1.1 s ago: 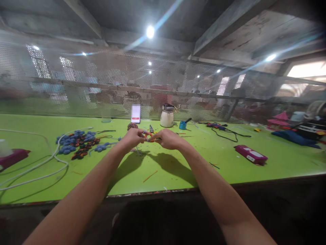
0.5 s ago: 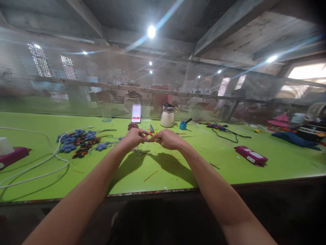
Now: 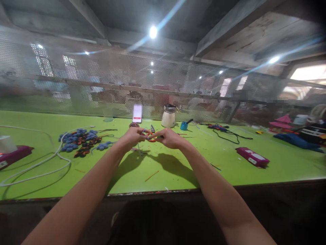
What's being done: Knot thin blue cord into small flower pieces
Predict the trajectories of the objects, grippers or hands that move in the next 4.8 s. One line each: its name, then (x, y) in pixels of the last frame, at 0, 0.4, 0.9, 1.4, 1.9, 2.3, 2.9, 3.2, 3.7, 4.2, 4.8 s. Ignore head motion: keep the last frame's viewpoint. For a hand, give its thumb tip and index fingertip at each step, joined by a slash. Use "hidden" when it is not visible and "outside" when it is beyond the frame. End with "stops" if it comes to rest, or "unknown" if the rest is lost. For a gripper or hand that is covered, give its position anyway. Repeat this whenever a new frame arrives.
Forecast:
thin blue cord flower piece: (147, 136) (150, 129) (148, 128) (144, 133) (144, 134) (143, 134) (143, 134) (143, 134) (145, 134) (148, 132) (146, 129)
left hand: (149, 138)/(152, 133) (150, 129)/(149, 121) (148, 130)/(146, 124) (146, 135)/(147, 130) (146, 136)/(147, 131) (146, 135)/(146, 131) (147, 135)/(147, 131) (146, 135)/(147, 130) (147, 135)/(147, 129) (145, 131)/(150, 125) (146, 131)/(146, 123)
right hand: (157, 140)/(149, 138) (155, 133)/(150, 127) (151, 133)/(148, 127) (154, 138)/(146, 134) (159, 138)/(146, 135) (157, 139)/(147, 136) (158, 139)/(148, 135) (158, 138)/(148, 134) (157, 139)/(148, 133) (150, 135)/(148, 132) (156, 133)/(147, 128)

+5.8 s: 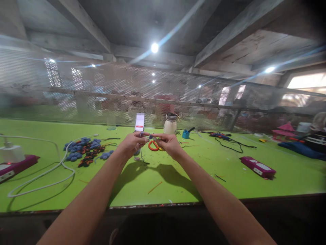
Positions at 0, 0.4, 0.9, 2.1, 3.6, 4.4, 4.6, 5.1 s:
left hand: (150, 142)/(149, 136) (149, 137)/(150, 132) (153, 139)/(150, 126) (152, 141)/(150, 130) (152, 145)/(151, 133) (152, 140)/(152, 129) stops

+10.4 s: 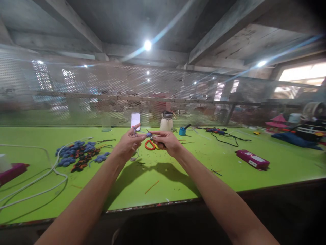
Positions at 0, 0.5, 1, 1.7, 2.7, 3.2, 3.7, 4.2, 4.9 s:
green-handled crochet hook: (155, 138) (154, 139) (154, 139) (155, 139) (155, 140) (154, 140) (154, 140) (156, 142) (158, 144)
left hand: (147, 138)/(141, 124) (146, 137)/(142, 126) (147, 138)/(142, 125) (149, 138)/(142, 124) (148, 139)/(141, 124) (147, 140)/(142, 128) (147, 141)/(145, 130) (150, 140)/(146, 130) (149, 140)/(142, 127)

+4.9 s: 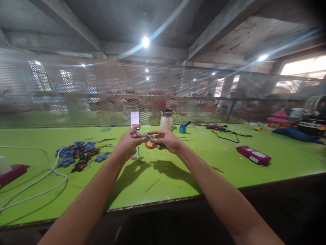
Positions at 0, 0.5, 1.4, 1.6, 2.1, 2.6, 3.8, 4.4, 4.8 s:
left hand: (148, 138)/(141, 125) (148, 139)/(142, 125) (148, 139)/(143, 126) (148, 139)/(143, 126) (148, 139)/(142, 125) (148, 138)/(143, 125) (149, 141)/(144, 125) (150, 138)/(148, 123) (146, 136)/(143, 128)

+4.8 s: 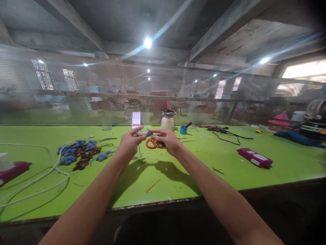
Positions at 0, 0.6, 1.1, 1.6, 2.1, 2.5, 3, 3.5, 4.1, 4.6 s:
thin blue cord flower piece: (149, 135) (147, 139) (146, 141) (147, 141) (147, 141) (147, 141) (150, 136) (150, 133) (147, 134) (144, 139)
left hand: (148, 136)/(144, 128) (148, 139)/(148, 131) (149, 142)/(151, 136) (147, 142)/(151, 139) (147, 141)/(150, 137) (148, 140)/(149, 136) (150, 136)/(148, 124) (149, 134)/(143, 121) (144, 136)/(145, 128) (145, 139)/(144, 134)
right hand: (153, 138)/(149, 131) (158, 142)/(150, 140) (160, 146)/(150, 143) (160, 147)/(149, 144) (159, 147)/(149, 144) (159, 147)/(149, 143) (155, 141)/(149, 135) (153, 137)/(149, 129) (153, 138)/(147, 131) (155, 142)/(145, 139)

